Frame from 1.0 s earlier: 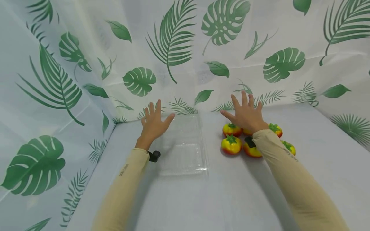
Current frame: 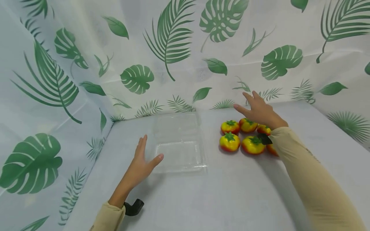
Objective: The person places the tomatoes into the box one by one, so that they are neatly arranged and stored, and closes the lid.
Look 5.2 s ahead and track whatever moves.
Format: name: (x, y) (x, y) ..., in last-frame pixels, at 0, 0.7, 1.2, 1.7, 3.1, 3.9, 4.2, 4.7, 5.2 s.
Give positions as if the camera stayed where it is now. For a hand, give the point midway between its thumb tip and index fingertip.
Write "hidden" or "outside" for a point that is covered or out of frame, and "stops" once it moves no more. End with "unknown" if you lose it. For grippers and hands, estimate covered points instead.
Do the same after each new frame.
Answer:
red and yellow tomato: (264, 130) (264, 130) (264, 130) (267, 128) (234, 113) (190, 122) (176, 129) (162, 138) (159, 142)
left hand: (161, 143) (165, 155) stops
right hand: (246, 101) (265, 114) (268, 122) (267, 127) (238, 112) (196, 121) (181, 128) (167, 137) (165, 141)

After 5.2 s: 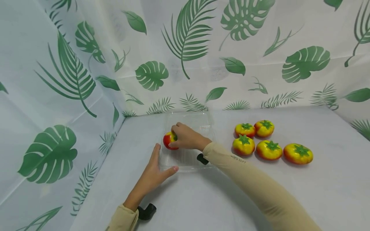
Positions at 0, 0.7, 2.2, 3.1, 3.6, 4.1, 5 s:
red and yellow tomato: (298, 154) (298, 154) (298, 154) (298, 154) (298, 154) (297, 153) (293, 132)
right hand: (177, 140) (178, 140) (217, 129) (274, 134) (288, 143) (292, 151) (294, 126)

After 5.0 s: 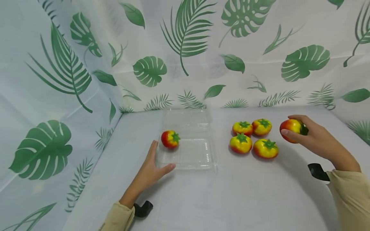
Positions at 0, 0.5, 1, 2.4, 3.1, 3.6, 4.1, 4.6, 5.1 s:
red and yellow tomato: (292, 131) (266, 124) (224, 123) (180, 136) (172, 146) (169, 151) stops
right hand: (292, 125) (265, 119) (224, 119) (182, 133) (175, 144) (172, 150) stops

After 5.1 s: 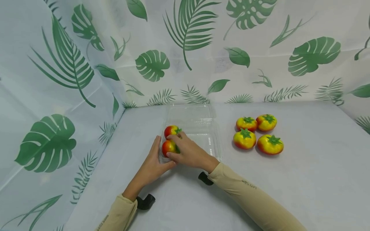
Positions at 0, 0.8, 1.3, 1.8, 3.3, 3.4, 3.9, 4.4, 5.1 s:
red and yellow tomato: (266, 123) (266, 123) (266, 123) (266, 123) (266, 122) (266, 122) (270, 120) (273, 111) (253, 106)
right hand: (174, 146) (198, 123) (227, 109) (262, 101) (268, 123) (268, 123) (274, 120) (277, 111) (256, 106)

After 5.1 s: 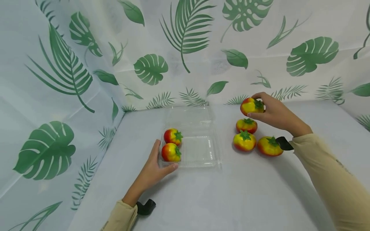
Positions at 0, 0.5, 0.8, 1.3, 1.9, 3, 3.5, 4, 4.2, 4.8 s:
red and yellow tomato: (251, 107) (230, 112) (217, 115) (198, 117) (191, 124) (189, 134) stops
right hand: (255, 107) (234, 112) (220, 113) (201, 116) (195, 122) (192, 133) stops

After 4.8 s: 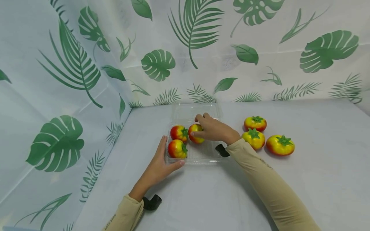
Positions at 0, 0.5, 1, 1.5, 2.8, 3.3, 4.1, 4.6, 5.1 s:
red and yellow tomato: (280, 145) (280, 145) (280, 145) (280, 145) (280, 145) (277, 144) (283, 136) (285, 123) (263, 116)
right hand: (200, 129) (202, 129) (204, 127) (210, 120) (266, 133) (275, 142) (284, 138) (283, 123) (260, 115)

